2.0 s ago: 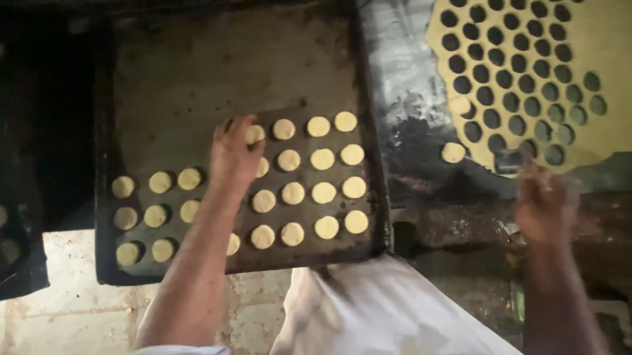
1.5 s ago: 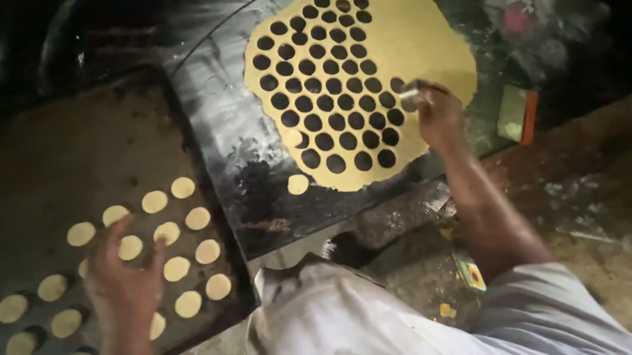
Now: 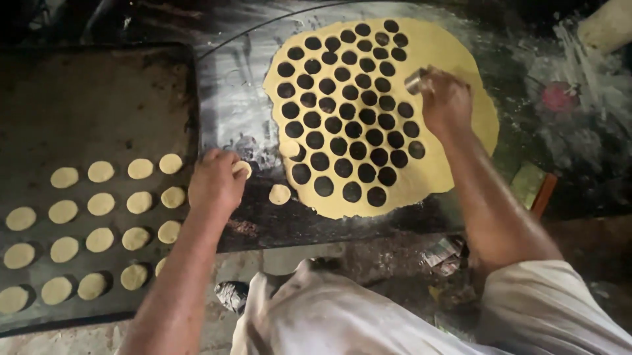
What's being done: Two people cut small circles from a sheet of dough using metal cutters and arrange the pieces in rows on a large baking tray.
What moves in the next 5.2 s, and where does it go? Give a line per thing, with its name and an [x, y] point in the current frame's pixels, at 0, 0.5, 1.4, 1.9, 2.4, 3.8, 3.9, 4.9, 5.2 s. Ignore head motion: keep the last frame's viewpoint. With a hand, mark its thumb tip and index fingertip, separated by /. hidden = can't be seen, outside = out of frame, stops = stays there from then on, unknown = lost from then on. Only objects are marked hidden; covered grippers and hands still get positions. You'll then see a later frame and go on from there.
small metal dough cutter: [417, 82] [370, 81] [72, 179] [308, 176] [395, 143] [385, 100] [433, 82] [239, 119] [56, 199]
round dough piece: [241, 171] [202, 194] outside [9, 191] [2, 205] stops
round dough piece: hidden [359, 86] [44, 192] stops
round dough piece: hidden hidden hidden hidden hidden [238, 179] [239, 180] [187, 215] [48, 283]
round dough piece: hidden hidden hidden hidden hidden hidden hidden [229, 121] [52, 205]
left hand: [243, 171]/[236, 161] [205, 189]/[192, 181] [16, 230]/[0, 228] [39, 193]/[15, 169] [54, 212]/[19, 201] [238, 183]/[234, 169] [238, 184]/[234, 168] [191, 214]/[178, 207] [58, 279]/[44, 272]
right hand: [424, 86]/[420, 79] [376, 78]/[376, 82] [84, 181]/[90, 177] [321, 186]/[331, 183] [401, 151]/[405, 147] [399, 106]/[395, 117] [443, 85]/[439, 84] [249, 116]/[246, 112] [65, 193]/[69, 194]

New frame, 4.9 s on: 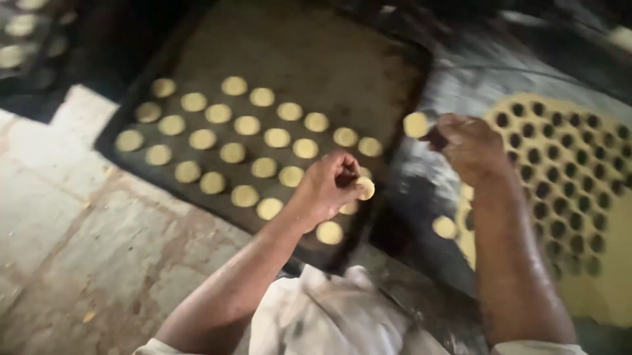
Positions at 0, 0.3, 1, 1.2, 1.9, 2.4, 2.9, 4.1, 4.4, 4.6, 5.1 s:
small metal dough cutter: [427, 128] [251, 101] [333, 129] [429, 187] [546, 214] outside [508, 178] outside [621, 152] [613, 141] [408, 118]
round dough piece: [363, 188] [222, 169] [175, 75] [184, 64] stops
round dough piece: [415, 124] [243, 103] [205, 80] stops
round dough piece: hidden hidden hidden hidden hidden hidden [499, 177] [403, 201] [385, 207] [352, 209] [340, 145]
round dough piece: hidden hidden hidden hidden hidden hidden hidden hidden hidden [597, 138] [395, 118]
left hand: [364, 189]/[355, 175] [228, 170]/[218, 156] [174, 72]/[175, 50] [176, 69]/[171, 43] [216, 111]/[213, 92] [319, 201]/[311, 179] [377, 197]/[378, 179] [401, 204]/[400, 189] [384, 209]/[381, 194] [350, 210]/[345, 194] [338, 146]/[340, 131]
right hand: [441, 132]/[437, 126] [263, 102]/[262, 103] [344, 138]/[344, 118] [444, 205]/[449, 199] [559, 234]/[557, 231] outside [524, 186]/[515, 184] outside [629, 168]/outside [628, 141]/[627, 147] [416, 130]/[414, 125]

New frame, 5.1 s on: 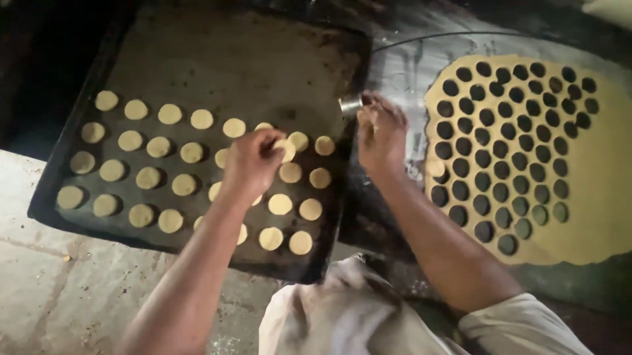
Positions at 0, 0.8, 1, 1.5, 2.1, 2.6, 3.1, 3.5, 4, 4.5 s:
small metal dough cutter: [352, 105] [493, 245] [492, 236] [557, 235] [605, 153] [451, 174] [497, 177] [619, 142] [540, 121] [284, 109]
round dough piece: [283, 150] [302, 116] [299, 117] [290, 119] stops
round dough piece: [342, 106] [324, 121] [316, 118] [316, 124] stops
round dough piece: hidden hidden hidden hidden hidden [442, 175] [381, 185] [398, 185] [384, 195] [241, 202]
round dough piece: hidden hidden hidden hidden hidden hidden hidden hidden [531, 120] [268, 113]
left hand: [283, 151]/[282, 136] [303, 130]/[314, 102] [310, 131]/[322, 104] [318, 127]/[318, 99] [333, 209]/[326, 184] [349, 191]/[346, 169] [357, 183]/[366, 167] [364, 187]/[370, 171] [376, 198]/[369, 189] [270, 192]/[259, 182]
right hand: [362, 115]/[359, 111] [503, 261]/[511, 254] [503, 254]/[510, 246] [569, 244]/[560, 239] [610, 162]/[610, 153] [469, 189]/[457, 184] [513, 190]/[509, 189] [621, 151]/[615, 144] [547, 123]/[537, 130] [294, 115]/[292, 119]

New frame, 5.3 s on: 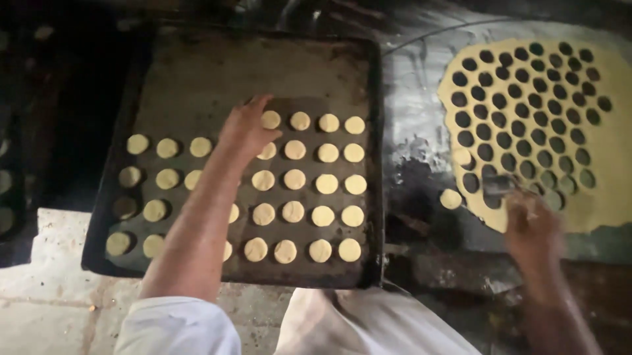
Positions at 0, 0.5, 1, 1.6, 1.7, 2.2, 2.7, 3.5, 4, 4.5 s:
small metal dough cutter: [497, 184] [560, 191] [608, 142] [477, 161] [427, 167] [575, 162] [600, 159] [246, 128] [336, 143] [508, 205]
round dough piece: [270, 120] [258, 133] stops
round dough piece: hidden hidden hidden [486, 167] [481, 171] [450, 201] [459, 194] [245, 265] [188, 146] [198, 128]
round dough piece: hidden hidden hidden hidden hidden hidden hidden [238, 133] [225, 134] [225, 134]
left hand: [277, 130]/[268, 100] [276, 127]/[260, 94] [360, 200]/[344, 170] [386, 196]/[384, 177] [399, 188]/[397, 172] [396, 199]/[397, 182] [399, 192]/[399, 180] [274, 230]/[257, 221] [207, 136]/[197, 124] [207, 138]/[202, 109]
right hand: [514, 202]/[514, 194] [581, 205]/[572, 203] [617, 150]/[617, 142] [493, 166]/[484, 162] [453, 181]/[445, 166] [588, 173]/[585, 169] [622, 160]/[620, 146] [259, 131]/[259, 128] [352, 146]/[352, 138] [528, 219]/[529, 218]

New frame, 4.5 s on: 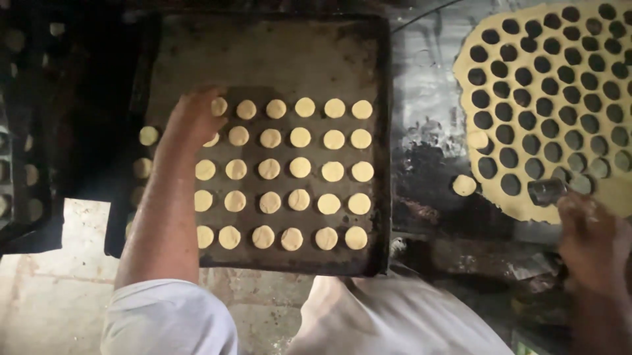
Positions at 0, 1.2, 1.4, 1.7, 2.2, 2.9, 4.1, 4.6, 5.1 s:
small metal dough cutter: [545, 191] outside outside outside [556, 136] [601, 142] [419, 106] [196, 121] [345, 126]
round dough piece: hidden hidden hidden hidden [540, 141] [416, 180] [374, 201] [174, 212] [164, 121]
round dough piece: hidden hidden hidden hidden hidden hidden [405, 106] [189, 127] [193, 121]
left hand: [226, 120]/[221, 90] [277, 137]/[262, 112] [346, 178]/[333, 148] [364, 197]/[351, 174] [395, 192]/[389, 175] [403, 182]/[406, 165] [378, 199]/[368, 183] [191, 202]/[174, 196] [168, 118]/[159, 106]
right hand: [568, 207]/[568, 206] outside outside outside [573, 141]/[562, 146] [621, 150]/[615, 143] [420, 120]/[417, 110] [209, 127]/[209, 127] [356, 137]/[362, 126]

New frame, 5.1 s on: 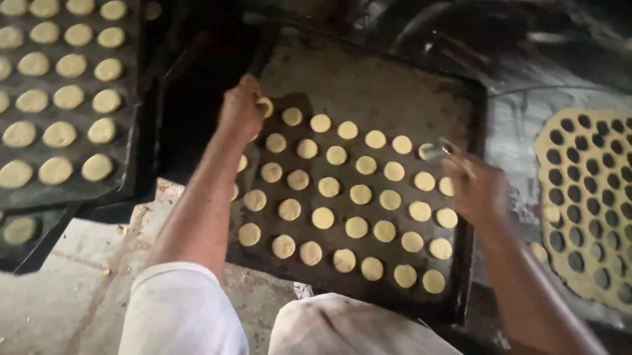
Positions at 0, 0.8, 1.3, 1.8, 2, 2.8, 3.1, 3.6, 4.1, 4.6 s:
small metal dough cutter: [436, 153] outside outside [575, 213] [514, 215] outside outside [526, 146] [505, 132] outside
round dough piece: [264, 107] hidden hidden [286, 107] stops
round dough piece: hidden hidden hidden [555, 212] [547, 213] [508, 222] [510, 220] [511, 225] [433, 153] [442, 130]
round dough piece: hidden hidden hidden hidden hidden hidden hidden [491, 139] [451, 132] [451, 132]
left hand: [260, 105]/[256, 93] [396, 200]/[395, 186] [443, 248]/[437, 230] [504, 237]/[506, 225] [504, 223]/[510, 213] [509, 224]/[512, 208] [511, 222]/[516, 208] [523, 225]/[515, 211] [436, 151]/[431, 140] [444, 113]/[452, 101]
right hand: [448, 165]/[452, 157] outside outside [599, 216]/[584, 215] [557, 211]/[548, 216] outside outside [539, 146]/[527, 147] [520, 143]/[515, 139] outside

